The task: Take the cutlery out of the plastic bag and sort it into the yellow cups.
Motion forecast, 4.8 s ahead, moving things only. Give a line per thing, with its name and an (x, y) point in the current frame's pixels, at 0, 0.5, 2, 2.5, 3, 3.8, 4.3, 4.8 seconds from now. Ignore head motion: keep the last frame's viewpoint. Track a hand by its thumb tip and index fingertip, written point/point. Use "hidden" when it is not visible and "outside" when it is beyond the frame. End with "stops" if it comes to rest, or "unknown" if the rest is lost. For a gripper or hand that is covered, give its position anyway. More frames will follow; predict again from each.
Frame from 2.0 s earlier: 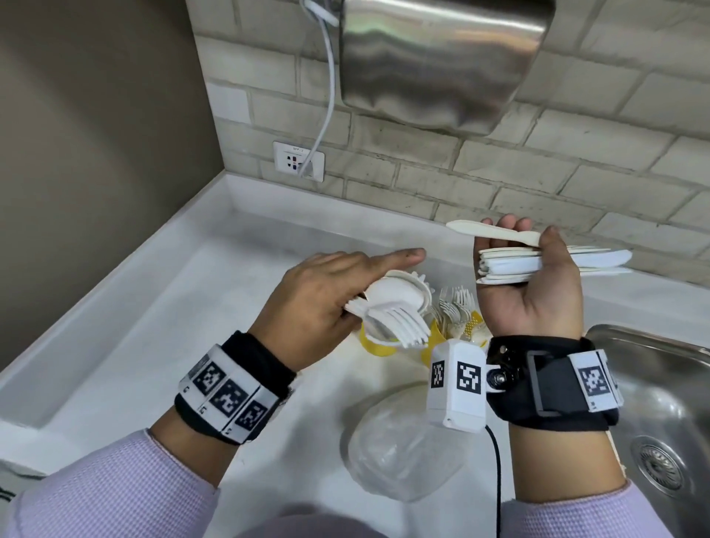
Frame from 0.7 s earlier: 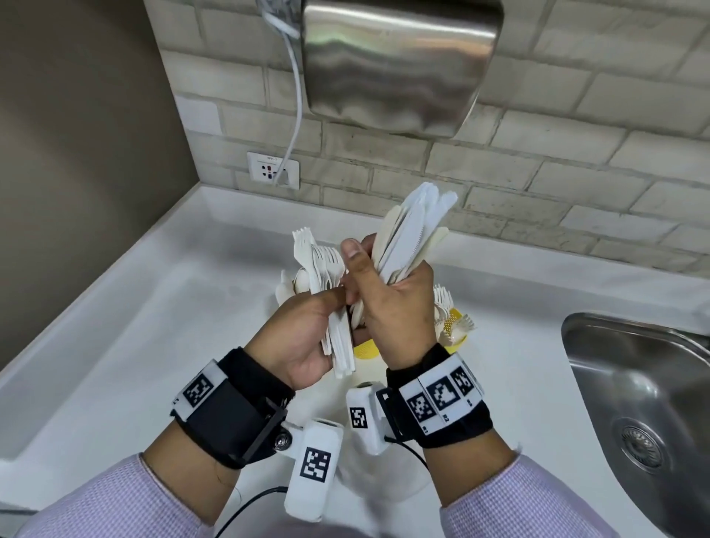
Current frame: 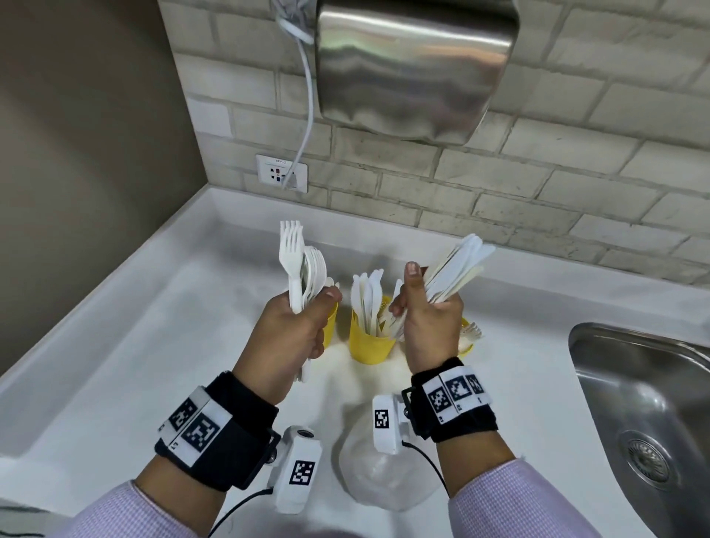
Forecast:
bunch of white plastic knives: (449, 272) (396, 265) hidden (384, 304) stops
bunch of white plastic forks: (296, 272) (309, 276) (323, 274) (333, 275) (330, 274) (321, 273) (323, 262) (328, 259)
bunch of white plastic spoons: (314, 275) (326, 282) (342, 278) (354, 277) (351, 270) (346, 272) (347, 261) (351, 266)
left hand: (332, 292)/(331, 314) (344, 303)/(334, 317) (358, 300)/(344, 322) (364, 305)/(368, 318) (357, 291)/(368, 302) (354, 292)/(368, 305) (355, 286)/(362, 294) (351, 287)/(359, 274)
right hand: (412, 262)/(403, 284) (371, 259)/(370, 269) (350, 293)/(379, 263) (385, 275)/(358, 261) (355, 290)/(364, 272) (499, 218)/(491, 215) (343, 280)/(365, 276) (351, 274)/(348, 281)

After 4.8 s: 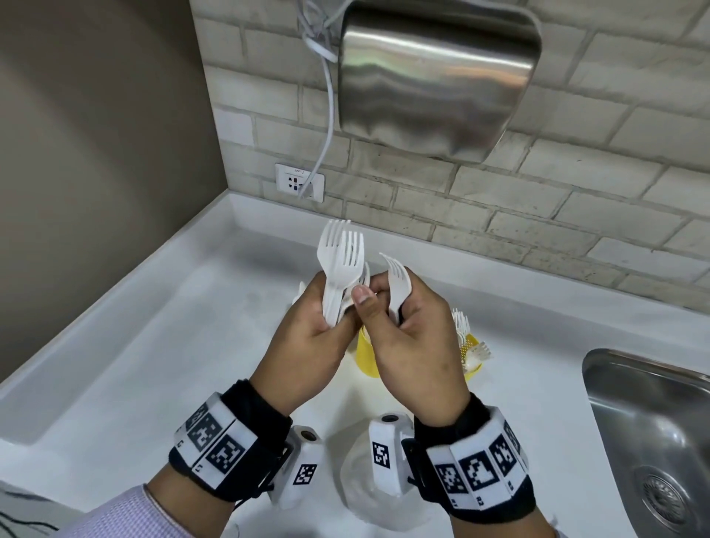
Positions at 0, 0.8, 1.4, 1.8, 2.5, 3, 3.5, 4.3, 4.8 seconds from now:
bunch of white plastic forks: (339, 272) (446, 268) (486, 276) (420, 278) (425, 269) (409, 268) (520, 262) (413, 282) (420, 278)
bunch of white plastic spoons: (362, 280) (365, 275) (345, 269) (347, 271) (370, 299) (364, 298) (359, 292) (358, 288) (366, 291)
left hand: (360, 300)/(369, 287) (378, 315)/(373, 293) (355, 298)/(341, 270) (355, 298)/(339, 264) (381, 297)/(393, 310) (378, 296)/(393, 309) (368, 297)/(373, 318) (370, 298)/(383, 299) (353, 289)/(380, 311)
right hand: (360, 288)/(357, 294) (450, 252)/(425, 264) (458, 264)/(450, 250) (392, 277)/(386, 274) (398, 265)/(393, 277) (379, 271)/(394, 294) (519, 229)/(506, 224) (375, 271)/(365, 293) (389, 268)/(383, 296)

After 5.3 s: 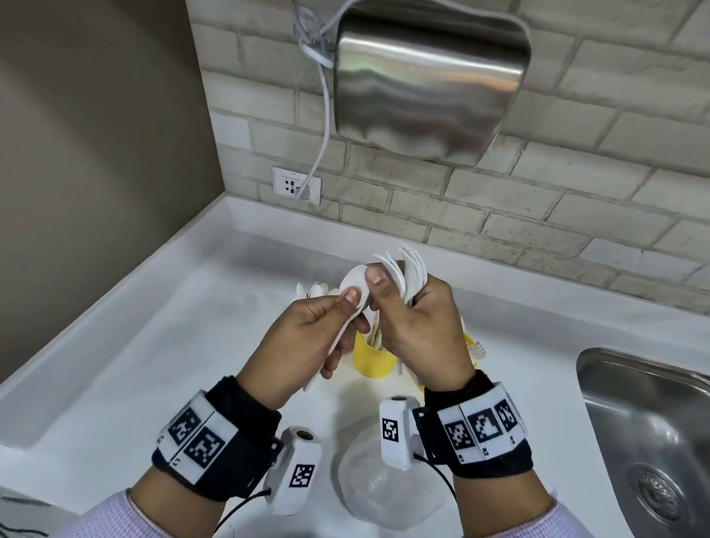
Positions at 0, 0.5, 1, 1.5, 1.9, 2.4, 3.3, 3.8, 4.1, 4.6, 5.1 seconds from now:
bunch of white plastic forks: (407, 280) (408, 274) (416, 267) (432, 256) (419, 263) (407, 266) (434, 304) (430, 346) (407, 352) (452, 348) (447, 336)
bunch of white plastic spoons: (351, 297) (360, 288) (354, 283) (325, 281) (351, 292) (357, 295) (345, 323) (383, 365) (367, 364) (312, 280) (320, 297)
left hand: (355, 287)/(367, 330) (363, 311)/(347, 298) (353, 298)/(350, 279) (373, 314)/(323, 321) (376, 332)/(366, 328) (358, 330)/(343, 338) (367, 351)/(321, 358) (386, 384)/(372, 390) (371, 386)/(354, 385) (329, 284)/(314, 285) (332, 295)/(312, 272)
right hand: (370, 267)/(365, 297) (388, 268)/(392, 280) (380, 265)/(371, 269) (404, 225)/(387, 281) (386, 237)/(374, 287) (361, 255)/(362, 282) (411, 286)/(386, 321) (400, 344)/(418, 389) (367, 351)/(372, 345) (439, 333)/(432, 346) (429, 325)/(424, 337)

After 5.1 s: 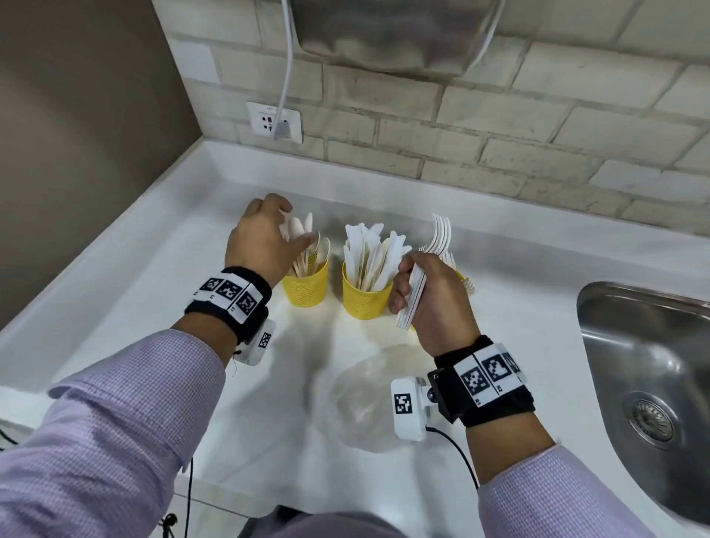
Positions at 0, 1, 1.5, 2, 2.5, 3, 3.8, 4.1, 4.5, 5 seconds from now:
bunch of white plastic forks: (425, 270) (427, 284) (410, 276) (326, 301) (428, 317) (568, 276) (532, 308) stops
yellow cup of forks: (452, 287) (452, 287) (452, 287) (452, 287) (452, 287) (452, 287) (452, 287) (452, 287) (446, 320) (451, 323)
left hand: (312, 237)/(289, 213) (322, 242)/(311, 212) (323, 272)/(326, 260) (331, 328)/(344, 339) (381, 318)/(383, 295) (372, 307)/(378, 291) (371, 308)/(373, 289) (360, 315)/(373, 298) (362, 304)/(374, 291) (373, 294)/(374, 291)
right hand: (408, 260)/(403, 273) (407, 268)/(400, 281) (405, 254)/(392, 270) (344, 272)/(335, 286) (438, 269)/(431, 271) (507, 247)/(507, 254) (462, 261)/(482, 223) (435, 277)/(453, 239) (422, 327)/(470, 250) (426, 310)/(470, 261)

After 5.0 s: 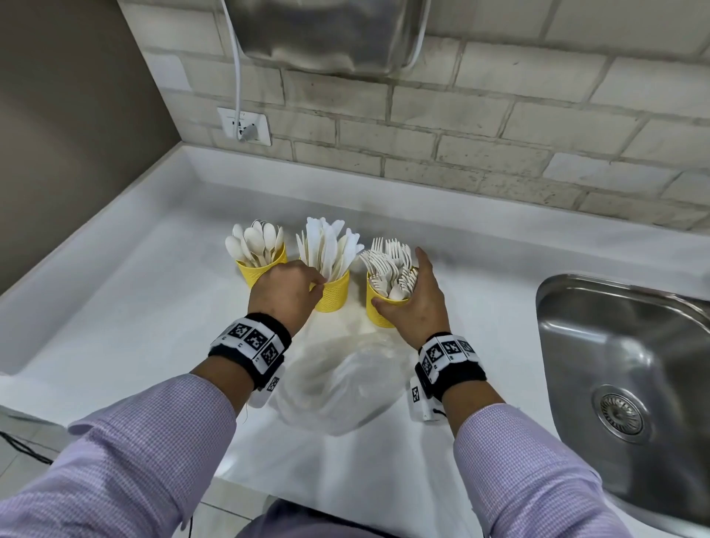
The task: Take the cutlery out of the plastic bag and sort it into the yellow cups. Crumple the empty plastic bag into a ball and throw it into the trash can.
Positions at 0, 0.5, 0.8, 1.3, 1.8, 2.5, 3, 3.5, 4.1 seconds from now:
clear plastic bag: (342, 384) (342, 384) (342, 384) (343, 383) (356, 318) (367, 287) (357, 286) (357, 288) (363, 270)
left hand: (319, 282)/(323, 280) (317, 285)/(321, 280) (321, 301)/(316, 284) (307, 375)/(304, 347) (346, 327)/(354, 321) (255, 275)/(287, 245) (297, 281)/(322, 265) (357, 282)/(335, 288) (288, 242)/(276, 270)
right hand: (372, 297)/(417, 251) (370, 300)/(415, 255) (367, 302)/(416, 253) (381, 297)/(391, 273) (347, 338)/(353, 275) (464, 307)/(448, 273) (348, 324)/(382, 229) (350, 299)/(343, 294) (424, 275)/(429, 284)

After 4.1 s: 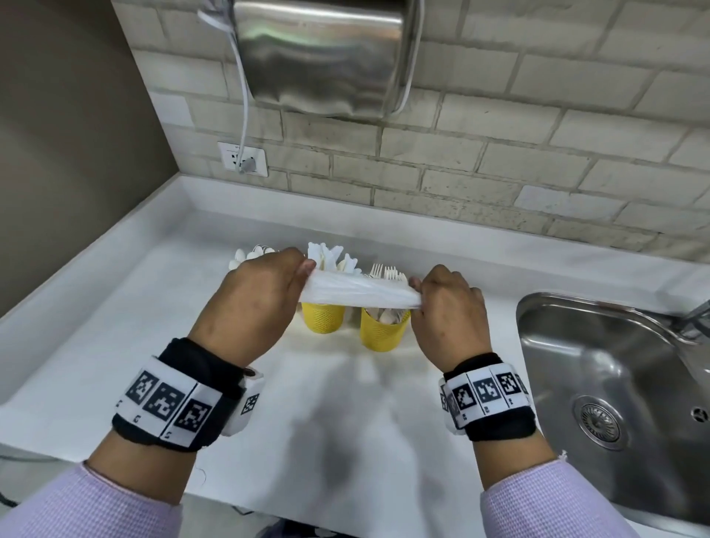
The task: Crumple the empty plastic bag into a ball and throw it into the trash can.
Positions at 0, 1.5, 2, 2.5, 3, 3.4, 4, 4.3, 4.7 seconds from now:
clear plastic bag: (359, 291) (364, 323) (326, 326) (266, 331) (223, 330) (219, 322) (196, 282) (201, 280) (218, 279)
left hand: (304, 262)/(291, 288) (356, 316)/(350, 337) (294, 309)/(277, 338) (273, 327)/(233, 352) (223, 333)/(224, 349) (232, 322)/(223, 337) (205, 271)/(217, 272) (218, 261)/(225, 258) (226, 293)/(243, 302)
right hand: (420, 292)/(424, 301) (368, 328)/(346, 302) (346, 331)/(338, 324) (293, 328)/(292, 335) (238, 337)/(255, 344) (242, 320)/(253, 331) (219, 313)/(219, 319) (225, 303)/(241, 305) (251, 260)/(251, 263)

